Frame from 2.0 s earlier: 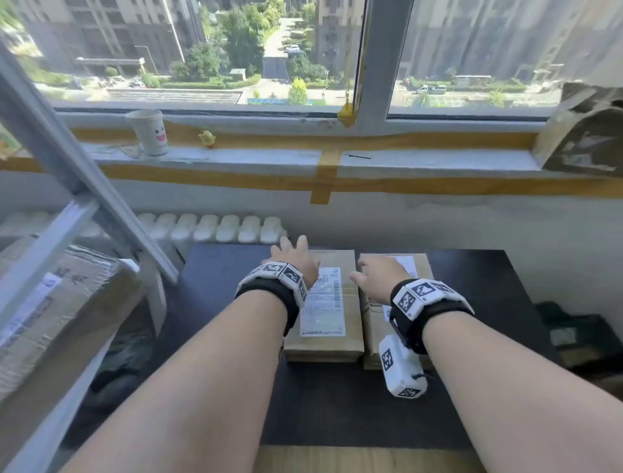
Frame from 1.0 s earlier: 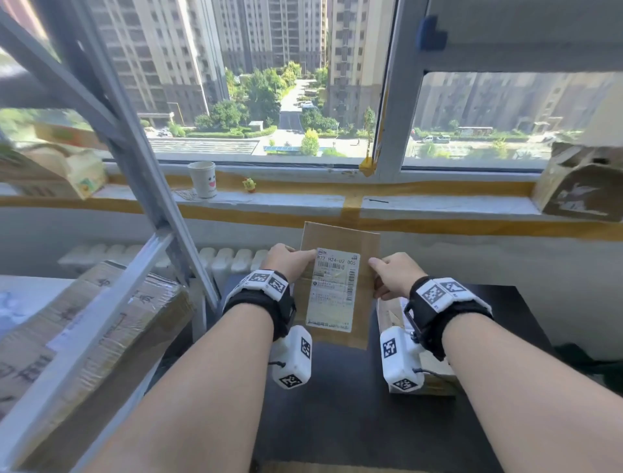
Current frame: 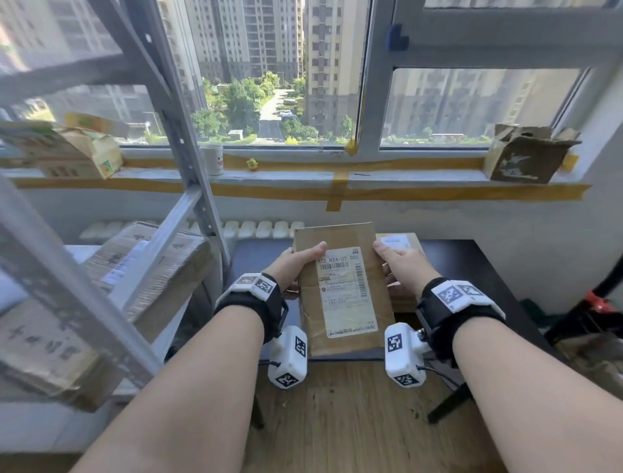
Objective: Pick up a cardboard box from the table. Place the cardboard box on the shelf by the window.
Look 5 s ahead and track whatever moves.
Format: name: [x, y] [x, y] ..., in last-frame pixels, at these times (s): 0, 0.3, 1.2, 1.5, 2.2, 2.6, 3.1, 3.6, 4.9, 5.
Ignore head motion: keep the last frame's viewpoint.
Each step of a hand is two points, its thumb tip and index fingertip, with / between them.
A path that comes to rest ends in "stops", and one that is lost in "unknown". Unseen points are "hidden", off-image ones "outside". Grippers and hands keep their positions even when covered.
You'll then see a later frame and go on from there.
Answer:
cardboard box with long white label: [343, 288] [332, 358] outside hidden hidden hidden outside outside outside outside
left hand: [327, 245]/[318, 262] [315, 297]/[311, 308] outside unknown
right hand: [372, 241]/[373, 264] [363, 282]/[363, 310] outside unknown

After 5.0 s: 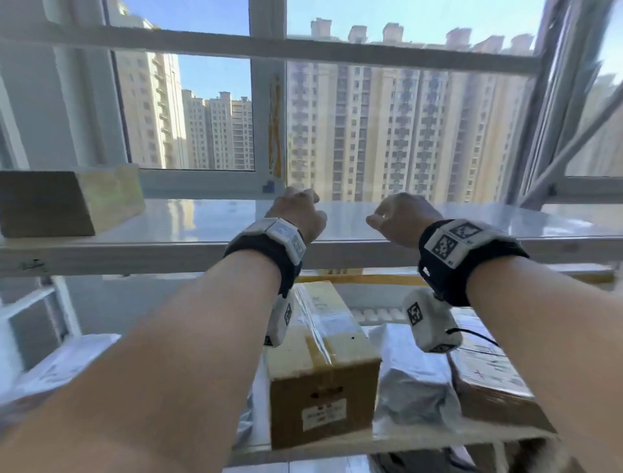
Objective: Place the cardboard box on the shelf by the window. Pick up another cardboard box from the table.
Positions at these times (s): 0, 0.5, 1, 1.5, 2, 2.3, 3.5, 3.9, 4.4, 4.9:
cardboard box with yellow-marked label: [620, 330] [620, 330] [620, 330] [620, 330] [620, 330] [620, 330] outside outside outside outside
left hand: [318, 210]/[314, 196] [537, 293]/[521, 275] outside outside outside outside [605, 323]/[588, 330] [613, 315]/[594, 335] [607, 298]/[596, 321] outside/[605, 320]
right hand: [368, 214]/[379, 224] [575, 296]/[574, 304] outside outside outside outside outside outside outside outside

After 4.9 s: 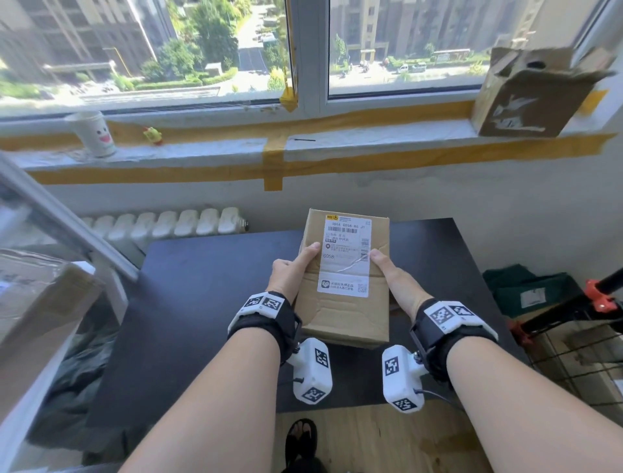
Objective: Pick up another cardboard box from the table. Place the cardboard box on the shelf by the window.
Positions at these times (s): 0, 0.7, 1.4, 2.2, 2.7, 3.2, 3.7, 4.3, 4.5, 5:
cardboard box with yellow-marked label: [344, 277] [323, 317] [219, 457] outside outside hidden hidden hidden hidden hidden
left hand: [324, 239]/[312, 266] [294, 283]/[298, 298] [176, 417]/[211, 406] outside unknown
right hand: [368, 244]/[362, 272] [351, 281]/[347, 308] [247, 434]/[251, 452] outside unknown

